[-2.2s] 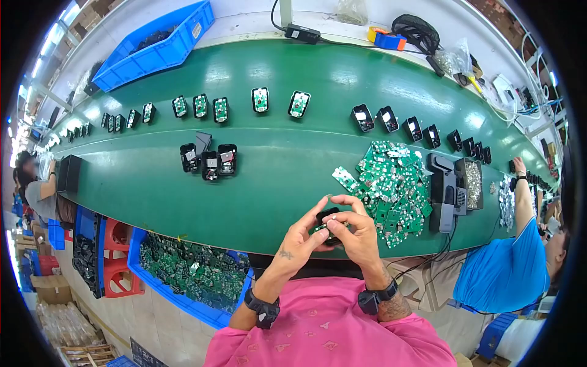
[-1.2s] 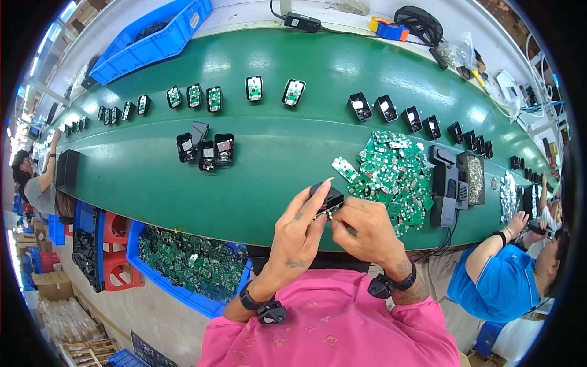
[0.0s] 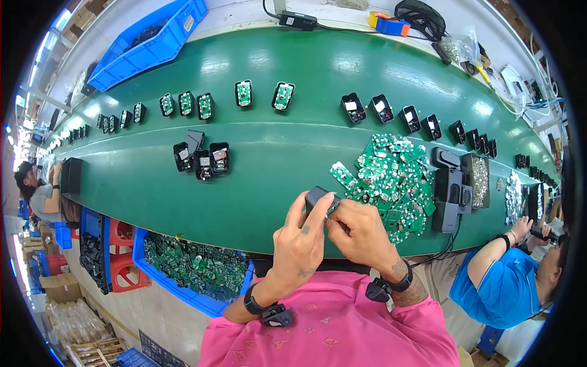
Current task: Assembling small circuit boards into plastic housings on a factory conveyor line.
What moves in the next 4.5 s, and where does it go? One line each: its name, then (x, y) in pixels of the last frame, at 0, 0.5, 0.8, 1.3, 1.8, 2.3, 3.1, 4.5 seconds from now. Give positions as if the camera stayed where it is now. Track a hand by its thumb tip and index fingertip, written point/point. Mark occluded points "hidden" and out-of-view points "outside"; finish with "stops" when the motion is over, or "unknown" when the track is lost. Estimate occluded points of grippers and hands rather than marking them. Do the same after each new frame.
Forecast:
black plastic housing: (320, 199) (324, 199) (332, 204) (335, 212) (329, 217) (331, 232) (347, 193) (286, 116)
small green circuit board: (332, 207) (323, 207) (327, 211) (333, 222) (330, 220) (330, 231) hidden (286, 115)
black plastic housing: (353, 108) (353, 108) (353, 108) (353, 108) (353, 108) (353, 108) (353, 108) (308, 166)
small green circuit board: (343, 175) (343, 175) (343, 175) (343, 175) (343, 175) (343, 175) (343, 175) (357, 177)
left hand: (318, 221)/(328, 196) (319, 213)/(312, 185) (327, 223)/(323, 189) (323, 218)/(331, 190) (314, 224)/(317, 193) (321, 219)/(320, 203) (327, 200)/(325, 186) (312, 176)/(318, 160)
right hand: (330, 222)/(336, 223) (328, 209)/(335, 208) (321, 223)/(330, 221) (334, 218)/(339, 223) (332, 216)/(340, 225) (332, 223)/(332, 204) (338, 199)/(339, 179) (352, 179)/(356, 174)

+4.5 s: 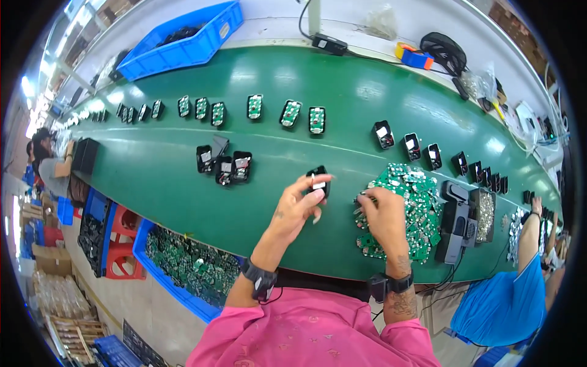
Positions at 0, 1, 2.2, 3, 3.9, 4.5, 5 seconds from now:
black plastic housing: (318, 182) (324, 228) (329, 233) (326, 228) (335, 232) (324, 226) (322, 227)
small green circuit board: (365, 199) (321, 232) (332, 244) (327, 233) (334, 242) (324, 228) (321, 224)
left hand: (322, 192)/(329, 178) (324, 240)/(324, 208) (322, 248)/(332, 222) (322, 238)/(326, 211) (325, 239)/(335, 214) (315, 237)/(320, 207) (315, 225)/(315, 211)
right hand: (360, 201)/(364, 196) (331, 228)/(340, 241) (334, 255)/(338, 254) (336, 241)/(341, 243) (335, 239)/(337, 249) (331, 234)/(337, 245) (322, 232)/(333, 201)

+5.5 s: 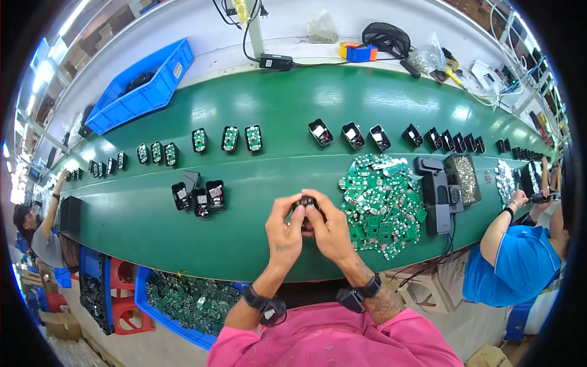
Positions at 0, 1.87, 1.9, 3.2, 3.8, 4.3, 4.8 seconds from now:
black plastic housing: (307, 211) (266, 135) stops
small green circuit board: (307, 212) (266, 134) stops
black plastic housing: (320, 132) (310, 150) (313, 156) (315, 222) (315, 224) (322, 227) (320, 230)
small green circuit board: hidden (347, 211) (351, 211) (316, 235) (324, 239) (323, 249) (329, 242)
left hand: (300, 208)/(298, 197) (306, 157)/(303, 139) (298, 163)/(300, 146) (324, 246)/(311, 209) (319, 244)/(313, 212) (328, 243)/(320, 216) (319, 242)/(323, 221)
right hand: (309, 209)/(305, 190) (350, 221)/(349, 201) (351, 220)/(352, 198) (325, 235)/(330, 227) (333, 234)/(327, 228) (331, 242)/(324, 240) (336, 242)/(330, 240)

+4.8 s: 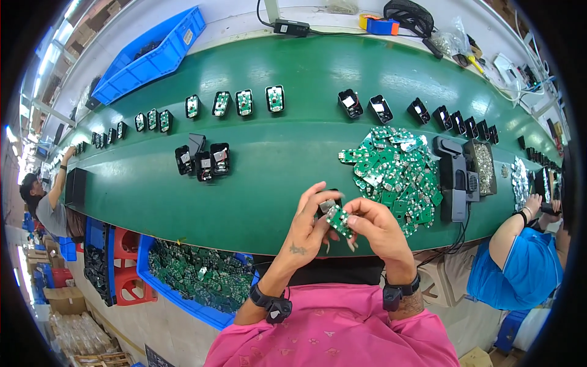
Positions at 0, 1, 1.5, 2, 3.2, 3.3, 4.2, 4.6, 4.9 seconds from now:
small green circuit board: (338, 219) (335, 218) (335, 212) (333, 207) (329, 207) (328, 205) (341, 213) (333, 218) (329, 215)
left hand: (327, 218)/(333, 195) (328, 224)/(333, 212) (330, 220)/(328, 189) (328, 214)/(321, 187) (323, 217)/(323, 187) (323, 215)/(321, 185) (332, 224)/(333, 190) (321, 221)/(326, 190) (317, 214)/(325, 185)
right hand: (346, 220)/(340, 216) (343, 216)/(338, 210) (341, 213)/(338, 204) (341, 214)/(344, 210) (337, 216)/(345, 216) (339, 213)/(346, 214) (350, 201)/(352, 212) (336, 215)/(341, 230) (332, 213)/(338, 228)

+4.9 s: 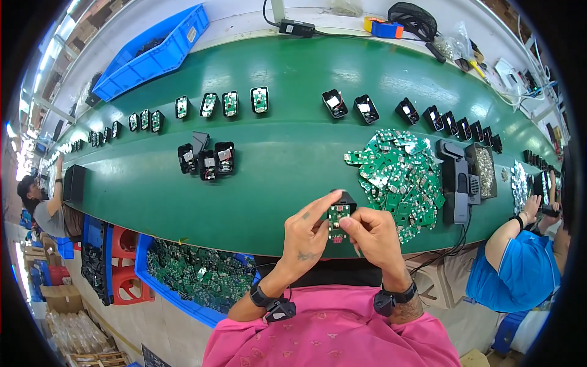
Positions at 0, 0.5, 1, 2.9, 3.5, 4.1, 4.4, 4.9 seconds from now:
black plastic housing: (342, 209) (333, 206) (331, 204) hidden hidden hidden hidden hidden
small green circuit board: (339, 221) (333, 207) (329, 208) hidden hidden hidden hidden hidden
black plastic housing: (335, 104) (335, 104) (335, 104) (320, 99) (324, 122) (318, 191) (318, 204) (320, 197)
small green circuit board: (356, 158) (356, 158) (356, 158) (356, 158) (356, 158) (356, 158) (363, 147) (339, 206)
left hand: (327, 220)/(336, 191) (327, 211)/(326, 189) (325, 209)/(324, 189) (328, 108)/(311, 75) (330, 130)/(317, 104) (308, 187)/(319, 187) (324, 202)/(335, 203) (330, 207)/(336, 202)
right hand: (342, 219)/(348, 233) (337, 207)/(350, 218) (336, 208)/(332, 182) (402, 354)/(408, 356) (453, 251)/(455, 243) (370, 166)/(369, 150) (372, 155)/(370, 145) (346, 207)/(343, 196)

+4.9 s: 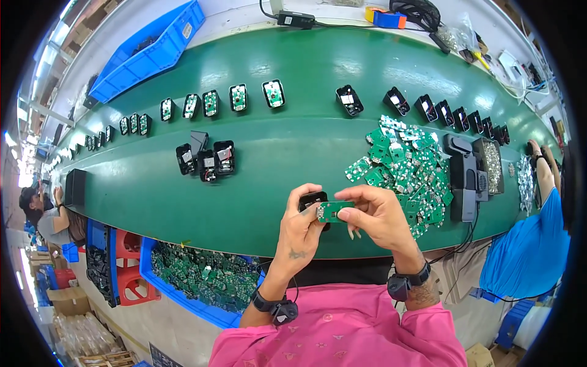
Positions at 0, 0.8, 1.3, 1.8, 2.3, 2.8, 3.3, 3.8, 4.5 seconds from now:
black plastic housing: (313, 205) (331, 202) (349, 207) (339, 198) (342, 199) (336, 196) (337, 211) (345, 205) (337, 207)
small green circuit board: (335, 212) (332, 214) (337, 217) (339, 212) (345, 210) (334, 207) (348, 213) (344, 214) (335, 207)
left hand: (325, 214)/(331, 207) (337, 221)/(332, 188) (344, 220)/(340, 188) (337, 217)/(334, 187) (333, 222)/(343, 194) (333, 215)/(327, 181) (337, 226)/(341, 191) (328, 216)/(334, 186) (330, 206)/(330, 185)
right hand: (342, 214)/(339, 201) (349, 226)/(342, 219) (341, 219)/(342, 207) (346, 222)/(352, 218) (349, 223)/(353, 222) (346, 207)/(351, 203) (352, 218)/(356, 231) (350, 212)/(356, 222) (342, 206)/(339, 179)

